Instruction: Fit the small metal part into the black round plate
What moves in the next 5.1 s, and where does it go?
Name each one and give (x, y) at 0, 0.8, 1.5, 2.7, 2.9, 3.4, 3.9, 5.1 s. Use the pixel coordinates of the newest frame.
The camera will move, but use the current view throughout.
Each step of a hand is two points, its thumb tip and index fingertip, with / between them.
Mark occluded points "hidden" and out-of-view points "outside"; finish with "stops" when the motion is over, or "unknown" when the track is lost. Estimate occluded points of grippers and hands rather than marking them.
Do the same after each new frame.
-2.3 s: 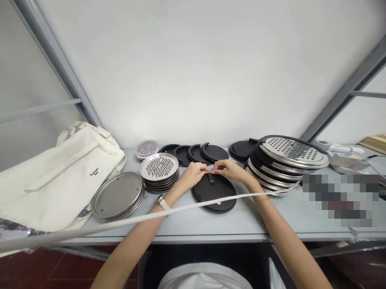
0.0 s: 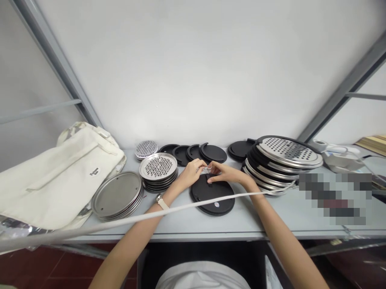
black round plate with white sticker: (212, 193) (208, 189) (208, 190) (208, 190) (209, 191) (209, 190) (209, 192) (201, 195)
left hand: (203, 167)/(207, 168) (200, 167)/(205, 168) (199, 170)/(203, 170) (200, 170)/(204, 172) (200, 170)/(204, 172) (201, 171)/(204, 172) (202, 171)/(205, 173) (208, 212)/(219, 200)
right hand: (209, 182)/(209, 171) (204, 177)/(208, 170) (206, 169)/(206, 171) (206, 169)/(207, 170) (206, 169)/(206, 171) (207, 169)/(207, 171) (208, 170)/(207, 171) (215, 174)/(214, 176)

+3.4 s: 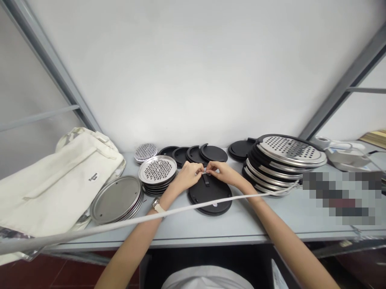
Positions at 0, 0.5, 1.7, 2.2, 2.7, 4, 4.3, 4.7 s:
black round plate with white sticker: (210, 193) (210, 195) (202, 198) (201, 203) stops
small metal part: (205, 170) (205, 171) (210, 177) (211, 182) stops
left hand: (201, 173)/(205, 174) (203, 173)/(205, 174) (209, 216)/(220, 203) (206, 174)/(211, 175) stops
right hand: (207, 171)/(208, 173) (209, 171)/(208, 173) (215, 176)/(215, 178) (217, 182)/(216, 185) (215, 184)/(215, 186) (215, 184)/(212, 182) stops

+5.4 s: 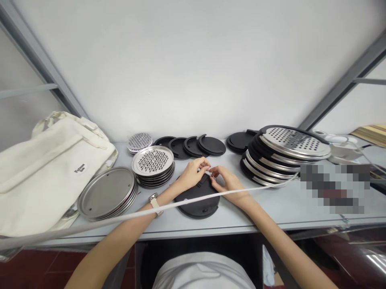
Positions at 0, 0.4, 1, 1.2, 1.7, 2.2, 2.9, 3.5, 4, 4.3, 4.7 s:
black round plate with white sticker: (198, 194) (198, 194) (196, 192) (196, 193) (206, 193) stops
left hand: (208, 167)/(211, 168) (207, 168)/(210, 169) (207, 190)/(207, 168) (204, 190)/(207, 175) (214, 190)/(215, 169) (215, 191)/(215, 174) stops

